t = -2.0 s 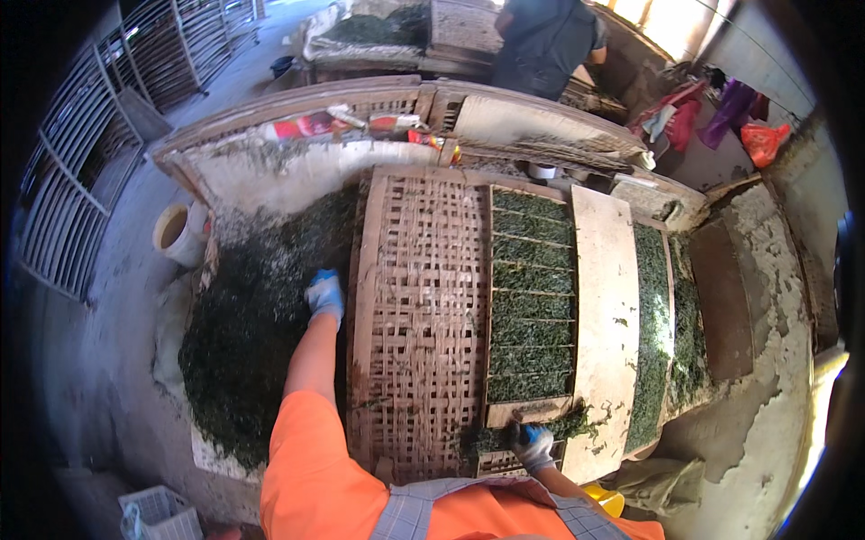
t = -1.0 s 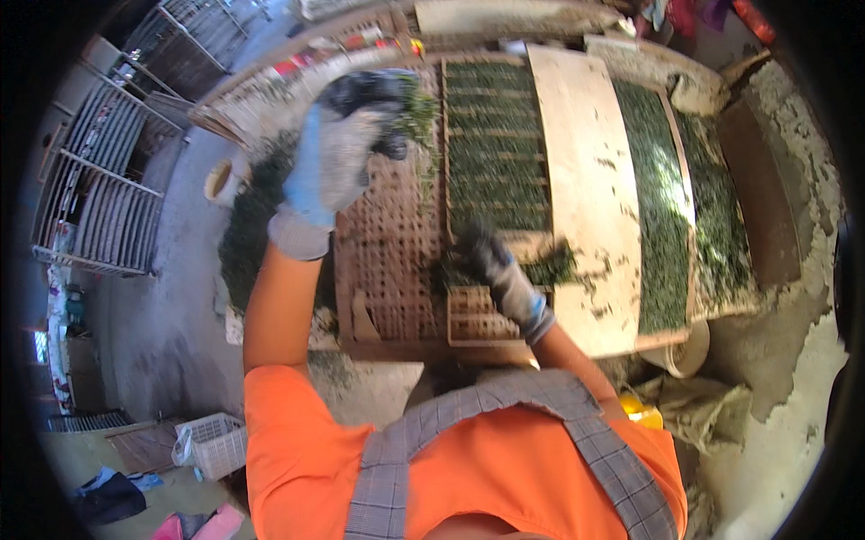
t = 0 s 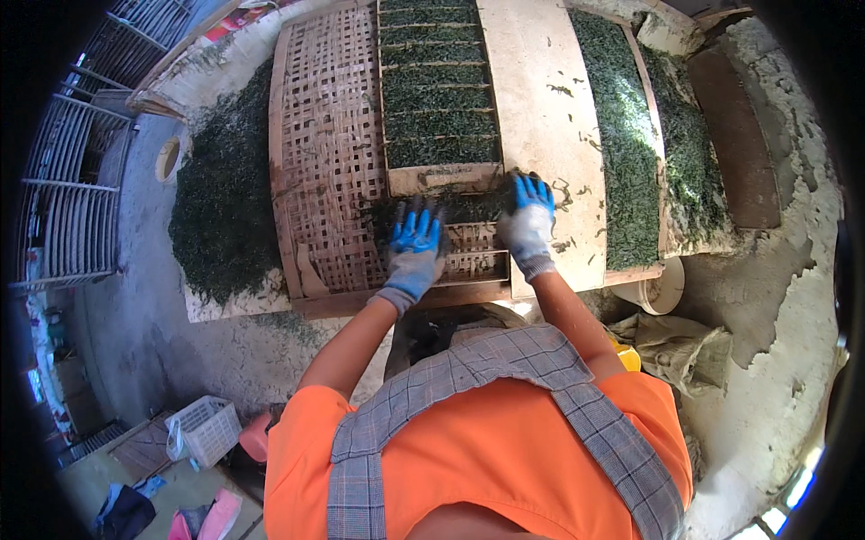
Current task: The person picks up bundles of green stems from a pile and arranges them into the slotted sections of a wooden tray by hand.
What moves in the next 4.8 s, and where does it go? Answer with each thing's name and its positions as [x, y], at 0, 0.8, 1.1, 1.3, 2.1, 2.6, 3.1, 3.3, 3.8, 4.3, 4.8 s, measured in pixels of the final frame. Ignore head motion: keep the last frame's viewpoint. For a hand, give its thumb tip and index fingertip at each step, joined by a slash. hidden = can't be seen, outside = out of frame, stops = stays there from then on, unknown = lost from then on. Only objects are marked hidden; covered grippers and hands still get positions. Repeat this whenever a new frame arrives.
handful of green stems: [457, 208] [440, 206] [460, 205] [434, 212] [449, 212] [453, 210] [435, 211] [409, 215] [454, 211] [423, 215] [439, 208]
left hand: [444, 241]/[440, 208] [474, 239]/[476, 218] [443, 224]/[439, 195] [476, 230]/[502, 204] [446, 250]/[451, 220] [431, 245]/[444, 221] [418, 261]/[419, 237] [455, 288]/[455, 256] [448, 238]/[438, 222] [472, 263]/[464, 235] [415, 221]/[407, 202]
right hand: [509, 204]/[514, 175] [468, 207]/[463, 186] [574, 190]/[574, 179] [490, 236]/[481, 216] [464, 243]/[457, 225] [495, 220]/[488, 214] [472, 202]/[460, 196] [430, 222]/[418, 220] [397, 239]/[382, 221] [417, 212]/[407, 208] [453, 203]/[442, 199]

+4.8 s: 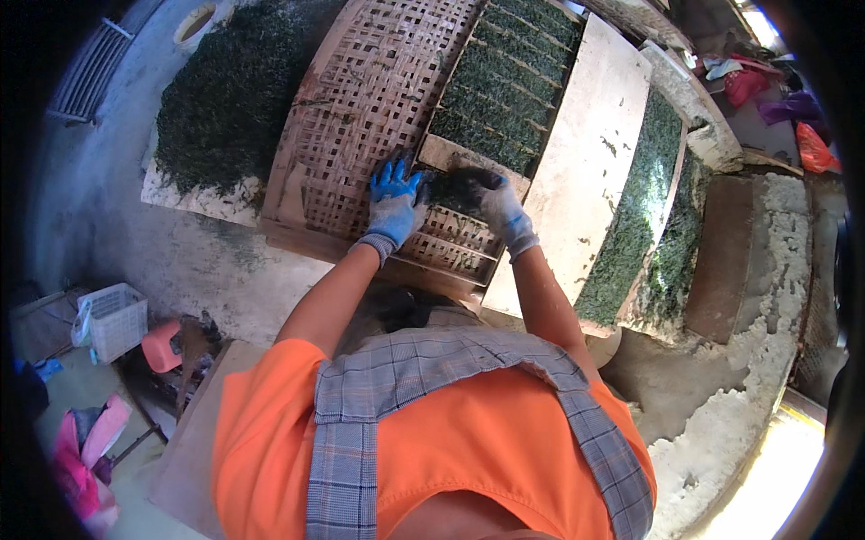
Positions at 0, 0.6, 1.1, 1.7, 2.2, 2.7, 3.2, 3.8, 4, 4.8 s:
short wooden slat: [470, 161] [464, 163] [460, 195] [452, 196] stops
handful of green stems: [454, 192] [457, 196] [469, 167] stops
clump of green stems: hidden hidden hidden hidden hidden [225, 106] [165, 21] [136, 15] hidden hidden
left hand: [422, 192]/[423, 171] [420, 181]/[406, 161] [412, 191]/[411, 174] [292, 98]/[297, 101] [209, 195]/[219, 191] [239, 199]/[239, 198] [170, 129]/[185, 125] [155, 55]/[188, 37] [164, 70]/[176, 67] [170, 103]/[184, 98]
right hand: [469, 193]/[460, 184] [479, 182]/[483, 163] [492, 208]/[501, 189] [417, 176]/[417, 174] [241, 97]/[263, 51] [232, 117]/[241, 108] [177, 21]/outside outside [240, 58]/[258, 20] [252, 104]/[266, 76]

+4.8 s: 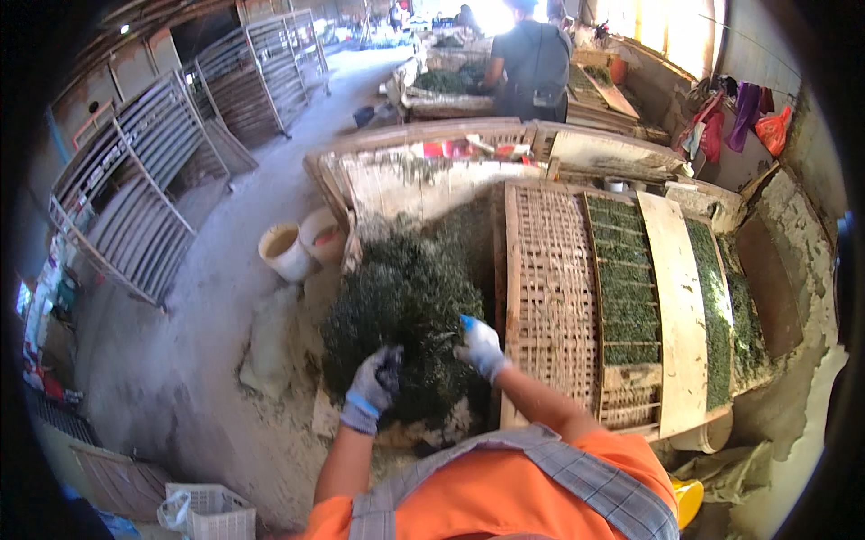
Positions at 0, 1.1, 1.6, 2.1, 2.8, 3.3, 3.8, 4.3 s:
long bundle of green stems: hidden [403, 325] [405, 298] [310, 207] [334, 273] [376, 328] [383, 342] [397, 345]
left hand: [377, 344]/[392, 341] [404, 313]/[415, 310] [383, 268]/[403, 271] [205, 49]/[248, 34] [273, 237]/[308, 222] [353, 318]/[377, 324] [337, 280]/[351, 258] [350, 333]/[372, 322]
right hand: [457, 347]/[459, 321] [417, 308]/[404, 282] [418, 349]/[401, 312] [445, 393]/[429, 373] [357, 301]/[350, 295] [402, 322]/[401, 311] [439, 398]/[432, 393] [437, 341]/[432, 336]

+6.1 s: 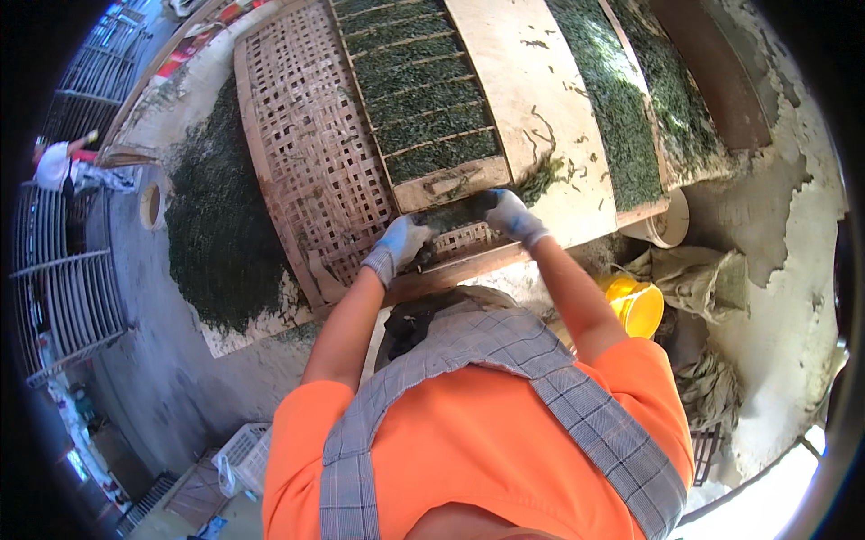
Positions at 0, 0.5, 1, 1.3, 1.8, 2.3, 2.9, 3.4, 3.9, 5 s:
long bundle of green stems: [456, 213] [448, 216] [455, 212] [451, 208] [441, 215] [446, 213] [451, 207] [462, 226] [462, 226] [468, 202]
left hand: [408, 248]/[410, 238] [388, 233]/[392, 209] [449, 249]/[459, 221] [444, 244]/[449, 220] [436, 250]/[441, 225] [436, 251]/[439, 226] [423, 203]/[425, 191] [427, 197]/[422, 193] [412, 173]/[414, 159] [454, 216]/[442, 212]
right hand: [492, 206]/[486, 193] [496, 203]/[488, 194] [465, 180]/[473, 182] [457, 185]/[465, 186] [445, 183]/[439, 185] [445, 197]/[443, 196] [453, 178]/[443, 185] [456, 133]/[442, 147] [518, 84]/[393, 24] [576, 164]/[587, 161]

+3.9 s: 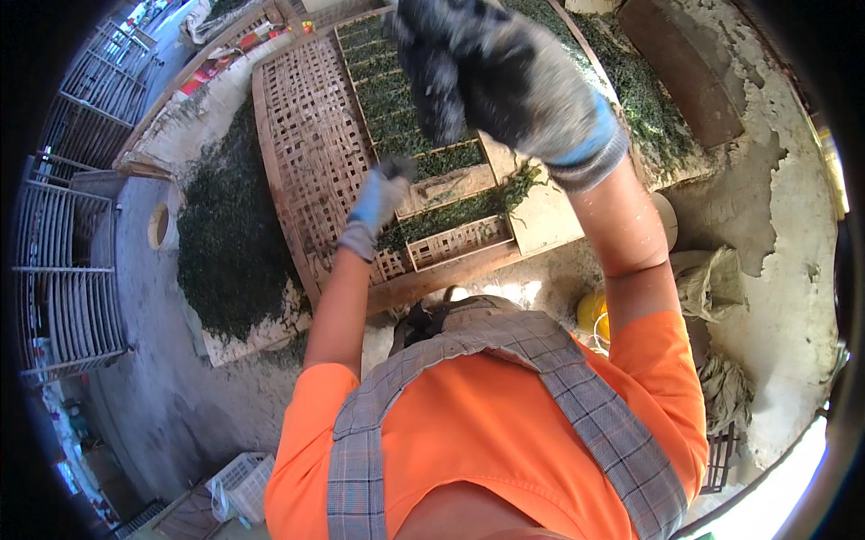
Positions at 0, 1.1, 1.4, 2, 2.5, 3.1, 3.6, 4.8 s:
long bundle of green stems: [453, 216] [460, 214] [449, 219] [441, 230] [446, 234] [437, 230] stops
left hand: [407, 175]/[408, 165] [447, 227]/[436, 224] [442, 228]/[439, 226] [295, 218]/[304, 205] [317, 204]/[326, 198] [313, 201]/[322, 196] [308, 196]/[322, 192] [315, 193]/[327, 189]
right hand: [455, 39]/[392, 16] [556, 171]/[566, 167] [467, 219]/[463, 210] [451, 232]/[453, 228] [454, 234]/[456, 229] [449, 229]/[453, 224] [450, 229]/[454, 221] [441, 225]/[442, 220]

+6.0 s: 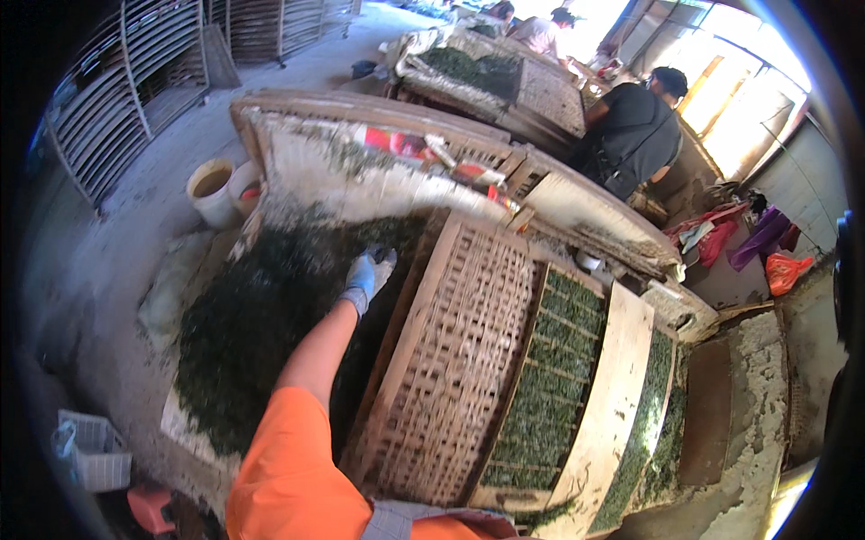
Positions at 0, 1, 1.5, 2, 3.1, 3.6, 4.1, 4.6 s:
long bundle of green stems: [532, 518] [532, 518] [532, 518] [532, 518] [477, 517] [471, 510] outside [498, 513]
small handful of green stems: hidden hidden hidden hidden [347, 265] [354, 216] [554, 483] [504, 503]
left hand: [389, 251]/[385, 248] [357, 235]/[359, 237] [399, 236]/[401, 243] [358, 285]/[361, 273] [348, 282]/[348, 268] [338, 216]/[363, 194] [549, 490]/[564, 462] [464, 504]/[487, 484]
right hand: [476, 486]/[479, 492] [475, 498]/[480, 502] [479, 510]/[486, 513] [471, 515]/[478, 517] [470, 518]/[480, 518] [463, 509]/[474, 504] [548, 509]/[550, 485] [532, 514]/[533, 502]

